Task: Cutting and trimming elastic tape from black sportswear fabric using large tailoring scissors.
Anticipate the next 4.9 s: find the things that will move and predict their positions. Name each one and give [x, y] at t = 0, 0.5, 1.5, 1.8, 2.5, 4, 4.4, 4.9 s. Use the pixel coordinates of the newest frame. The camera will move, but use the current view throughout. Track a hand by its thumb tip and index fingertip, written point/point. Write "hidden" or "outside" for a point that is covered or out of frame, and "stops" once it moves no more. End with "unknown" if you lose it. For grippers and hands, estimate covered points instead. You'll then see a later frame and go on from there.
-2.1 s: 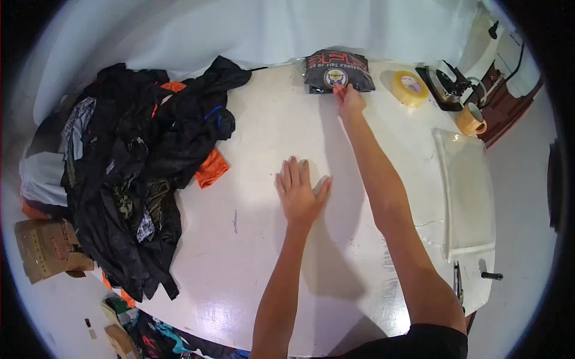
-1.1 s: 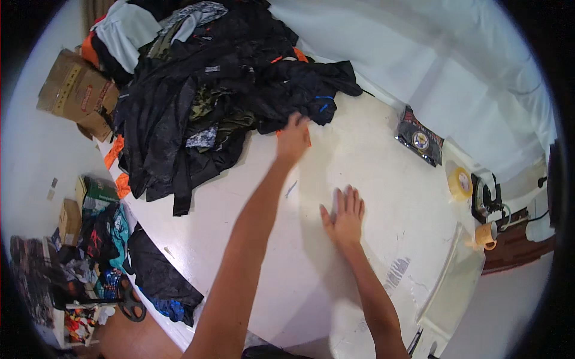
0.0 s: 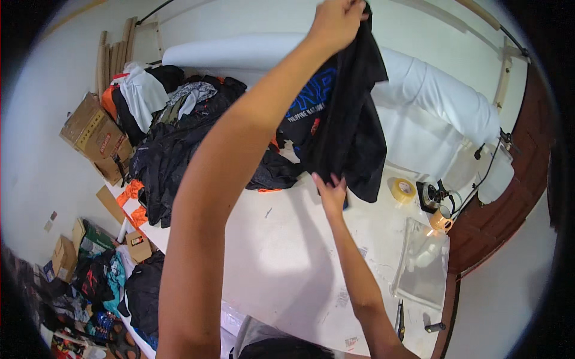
black sports shirt with blue stripes: [340, 121] [358, 158] [317, 221] [323, 239] [312, 241] [308, 249] stops
left hand: [362, 7]/[365, 8] outside [208, 219]/[206, 210] [296, 281]/[299, 264] [336, 323]/[335, 311] [317, 290]/[319, 287] [327, 302]/[329, 296] [327, 306]/[327, 299]
right hand: [314, 174]/[340, 170] [419, 161]/[418, 149] [366, 274]/[369, 266] [369, 288]/[389, 285] [352, 302]/[353, 300] [322, 308]/[322, 303] [340, 302]/[338, 300] [346, 309]/[344, 310]

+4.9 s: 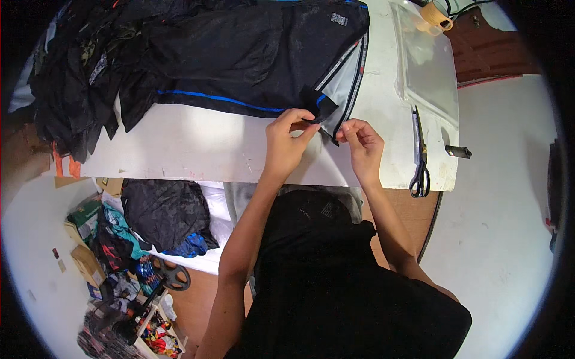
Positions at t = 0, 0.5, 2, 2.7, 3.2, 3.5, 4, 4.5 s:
large black tailoring scissors: [420, 154] [420, 154] [408, 189] [373, 152] [357, 115] [365, 123] [359, 136] [360, 74]
left hand: [315, 127]/[311, 117] [320, 126]/[315, 114] [308, 120]/[307, 120] [291, 135]/[284, 131] [318, 130]/[311, 136] [335, 123]/[334, 126] [310, 115]/[302, 101] [319, 128]/[313, 110]
right hand: [345, 126]/[342, 127] [330, 126]/[332, 123] [403, 219]/[401, 214] [378, 180]/[372, 188] [354, 144]/[355, 152] [359, 149]/[360, 157] [365, 184]/[365, 181] [327, 122]/[347, 121]

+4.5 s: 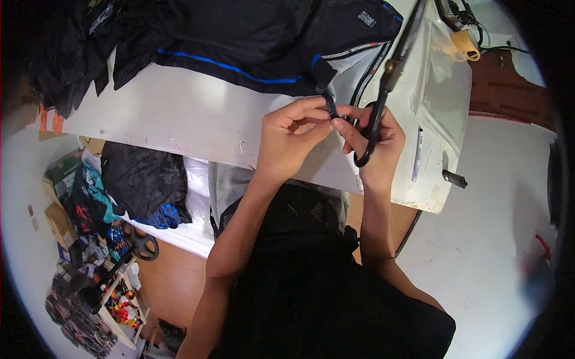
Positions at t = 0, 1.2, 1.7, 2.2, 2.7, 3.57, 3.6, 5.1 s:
black sports shirt with blue stripes: [265, 40] [255, 40] [257, 45] [260, 46] [258, 50] [258, 55] [257, 56] [279, 37]
large black tailoring scissors: [388, 79] [393, 84] [384, 82] [355, 179] [353, 187] [353, 184] [353, 184] [401, 108]
left hand: [330, 124]/[327, 103] [329, 125]/[331, 105] [329, 121]/[332, 112] [301, 113]/[305, 110] [307, 118]/[305, 118] [312, 125]/[308, 125] [312, 125]/[308, 125] [315, 125]/[314, 130]
right hand: [341, 120]/[362, 124] [342, 123]/[362, 127] [337, 120]/[352, 124] [366, 231]/[363, 222] [361, 236]/[364, 227] [357, 226]/[370, 228] [355, 227]/[369, 228] [344, 147]/[362, 145]

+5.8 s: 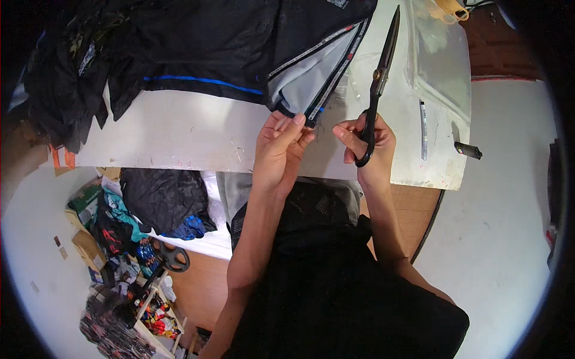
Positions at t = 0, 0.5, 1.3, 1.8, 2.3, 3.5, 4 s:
black sports shirt with blue stripes: [243, 47] [244, 52] [232, 55] [221, 62] [221, 67] [244, 51] [240, 46]
large black tailoring scissors: [378, 83] [371, 70] [379, 133] [377, 133] [380, 135] [406, 93] [390, 91]
left hand: [293, 117]/[293, 118] [307, 119]/[306, 106] [283, 92]/[291, 100] [282, 95]/[294, 97] [285, 101]/[297, 104] [367, 87]/[366, 71] [326, 53]/[328, 60]
right hand: [338, 130]/[355, 130] [328, 120]/[347, 118] [359, 178]/[389, 172] [367, 166]/[400, 160] [370, 166]/[398, 162] [378, 118]/[384, 129] [368, 119]/[376, 131]

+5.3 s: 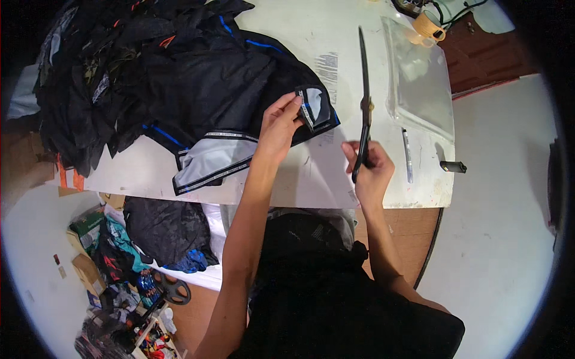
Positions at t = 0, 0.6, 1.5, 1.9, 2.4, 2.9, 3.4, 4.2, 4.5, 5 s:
black sports shirt with blue stripes: [229, 94] [226, 84] [220, 85] [220, 85] [219, 85] [217, 89] [220, 89] [229, 98] [223, 96] [213, 98]
large black tailoring scissors: [366, 108] [354, 108] [377, 131] [384, 131] [384, 135] [382, 136] [384, 132] [372, 126] [346, 113] [323, 88]
left hand: [297, 100]/[301, 97] [297, 96]/[304, 92] [300, 87]/[305, 81] [306, 88]/[310, 87] [307, 90]/[311, 86] [307, 88]/[312, 84] [312, 95]/[315, 90] [224, 99]/[215, 88] [262, 124]/[249, 125] [280, 127]/[273, 122]
right hand: [345, 148]/[350, 148] [339, 155]/[365, 150] [372, 162]/[394, 156] [386, 155]/[401, 154] [378, 162]/[403, 168] [376, 162]/[402, 164] [385, 155]/[399, 153] [361, 163]/[379, 172] [335, 151]/[349, 161] [303, 146]/[316, 136]

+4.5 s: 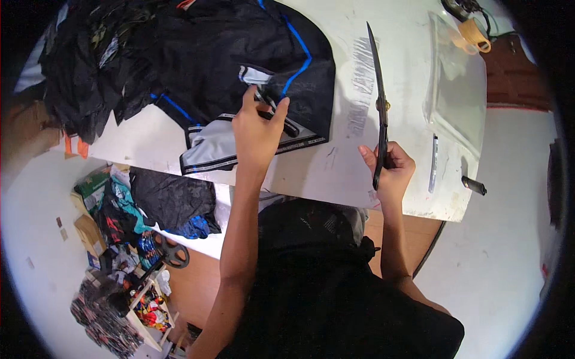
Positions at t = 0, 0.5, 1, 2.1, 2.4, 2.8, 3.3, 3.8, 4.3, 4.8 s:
black sports shirt with blue stripes: [243, 67] [231, 71] [235, 74] [238, 71] [234, 74] [233, 75] [254, 86] [254, 99] [247, 95] [249, 96]
large black tailoring scissors: [382, 108] [363, 78] [396, 67] [400, 60] [404, 50] [350, 68] [405, 66] [434, 57] [439, 74] [424, 81]
left hand: [286, 104]/[269, 102] [306, 112]/[299, 106] [346, 132]/[353, 98] [352, 90]/[350, 92] [342, 90]/[335, 101] [303, 41]/[308, 60] [268, 58]/[279, 80] [266, 66]/[287, 68] [303, 111]/[313, 116] [285, 99]/[298, 113]
right hand: [363, 147]/[376, 160] [330, 139]/[346, 130] [349, 118]/[366, 119] [360, 110]/[378, 108] [365, 101]/[383, 101] [329, 130]/[347, 118] [376, 114]/[389, 101] [398, 121]/[412, 104] [394, 137]/[414, 127] [391, 145]/[407, 139]

